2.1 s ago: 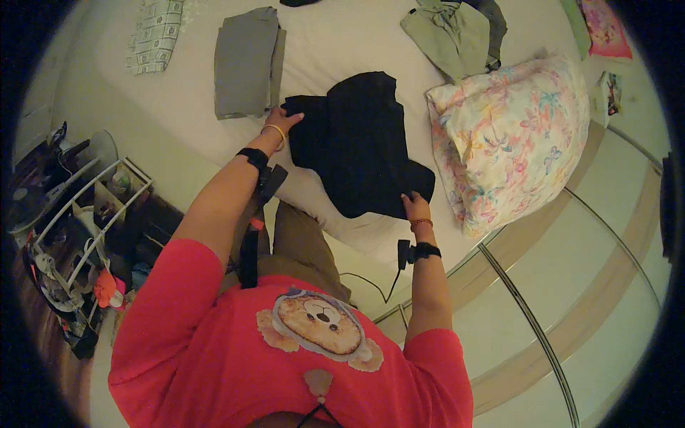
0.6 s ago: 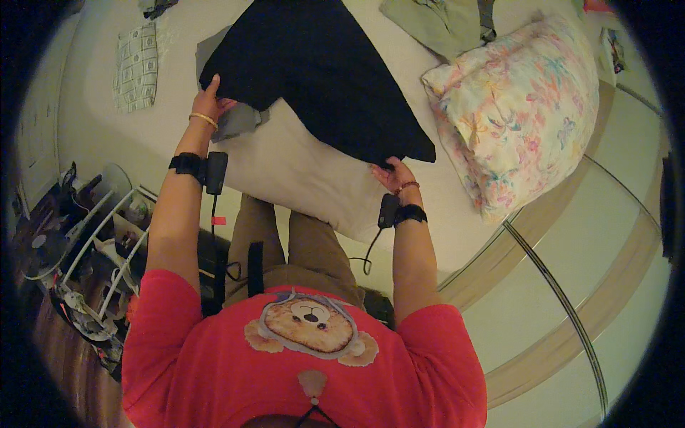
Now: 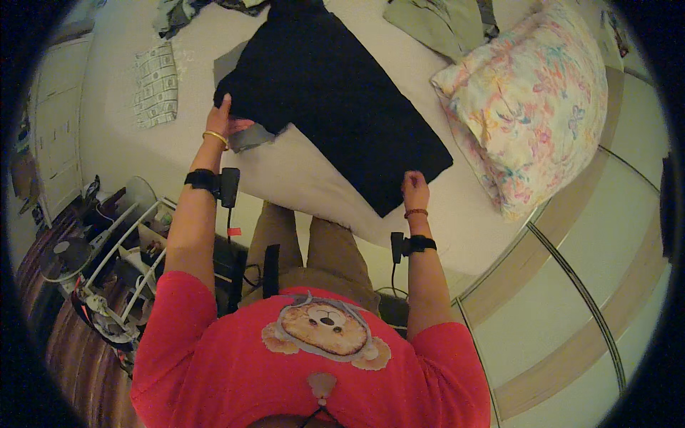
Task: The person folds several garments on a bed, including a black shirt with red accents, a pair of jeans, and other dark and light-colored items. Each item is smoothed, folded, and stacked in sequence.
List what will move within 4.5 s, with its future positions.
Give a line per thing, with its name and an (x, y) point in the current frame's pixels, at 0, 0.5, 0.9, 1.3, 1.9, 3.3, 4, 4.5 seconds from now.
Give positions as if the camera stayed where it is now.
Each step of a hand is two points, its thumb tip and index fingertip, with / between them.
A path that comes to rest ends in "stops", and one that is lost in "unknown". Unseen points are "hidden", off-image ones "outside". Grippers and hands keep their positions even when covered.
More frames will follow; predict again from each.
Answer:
black trousers: (337, 105) (355, 96) (344, 96) (345, 102) (388, 135) (380, 170) (370, 151) (367, 153)
left hand: (226, 93)/(227, 99) (300, 50)/(287, 39) (269, 53)/(257, 41) (272, 45)/(260, 38) (299, 22)/(296, 11) (301, 156)/(311, 143) (358, 164)/(353, 165) (335, 155)/(333, 138)
right hand: (405, 174)/(406, 173) (319, 169)/(322, 144) (316, 157)/(326, 151) (394, 183)/(404, 185) (466, 234)/(462, 233) (435, 230)/(438, 236) (361, 171)/(384, 158) (412, 190)/(424, 188)

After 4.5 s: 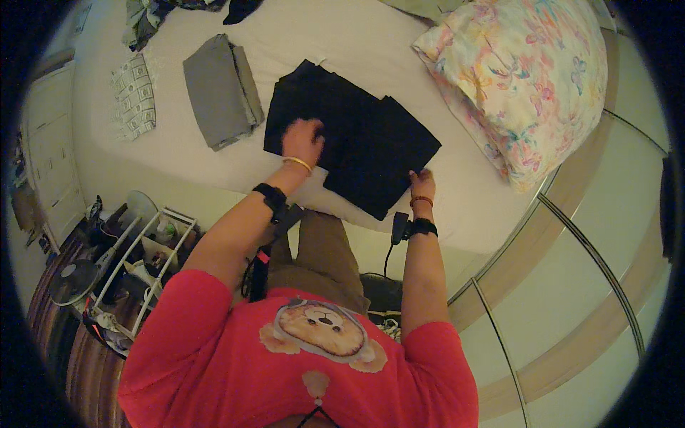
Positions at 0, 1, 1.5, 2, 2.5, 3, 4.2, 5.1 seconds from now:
black trousers: (355, 134) (369, 138) (386, 141) (399, 165) (324, 114) (215, 96) stops
light green trousers: (423, 6) (423, 6) (423, 6) (423, 6) (423, 6) (423, 6) (334, 65) (348, 126)
left hand: (320, 140)/(317, 122) (324, 134)/(314, 121) (339, 158)/(332, 129) (365, 181)/(360, 160) (303, 137)/(303, 110) (197, 123)/(177, 108) (292, 81)/(294, 80) (296, 134)/(296, 134)
right hand: (411, 168)/(423, 165) (361, 149)/(372, 143) (357, 137)/(378, 122) (408, 173)/(414, 173) (332, 150)/(345, 119) (249, 118)/(258, 89) (322, 145)/(324, 130) (418, 159)/(429, 148)

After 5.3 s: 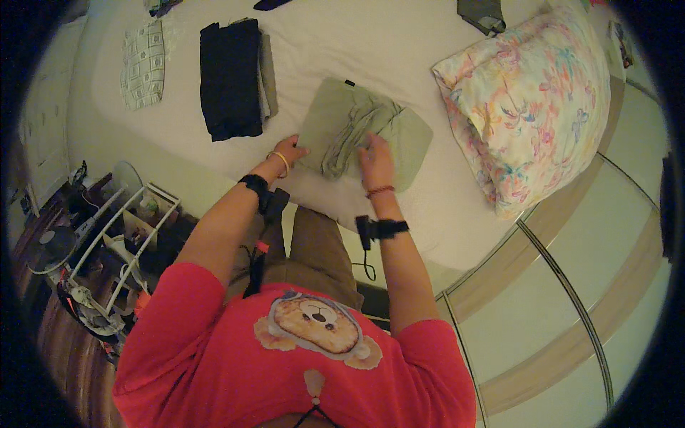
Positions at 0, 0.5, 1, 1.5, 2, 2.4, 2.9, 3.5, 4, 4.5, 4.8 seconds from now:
light green trousers: (362, 134) (364, 134) (366, 133) (364, 130) (381, 149) (391, 157) (383, 151) (368, 153) (343, 141) (348, 155) (351, 155)
left hand: (308, 150)/(304, 143) (311, 135)/(304, 129) (307, 130)/(299, 125) (347, 154)/(339, 132) (305, 123)/(315, 106) (312, 119)/(308, 114) (293, 147)/(283, 130) (295, 139)/(298, 121) (289, 159)/(284, 149) (294, 150)/(293, 144) (311, 159)/(317, 145)
right hand: (361, 151)/(369, 132) (386, 134)/(389, 132) (359, 135)/(369, 126) (362, 163)/(384, 146) (465, 215)/(468, 204) (464, 209)/(466, 206) (467, 189)/(467, 185) (360, 104)/(375, 89) (351, 95)/(349, 90) (391, 135)/(396, 129) (392, 129)/(398, 122)

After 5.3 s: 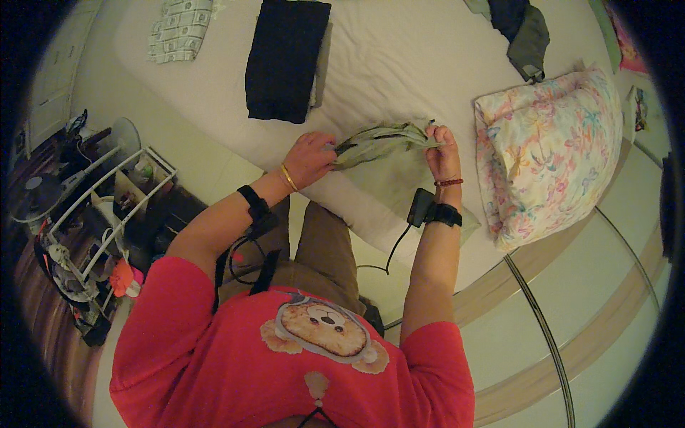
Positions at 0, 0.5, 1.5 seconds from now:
light green trousers: (392, 166) (389, 166) (398, 152)
left hand: (330, 167)/(328, 159) (335, 186)/(332, 183) (324, 146)/(321, 148)
right hand: (431, 146)/(439, 139) (419, 130)/(423, 122) (363, 136)/(362, 130)

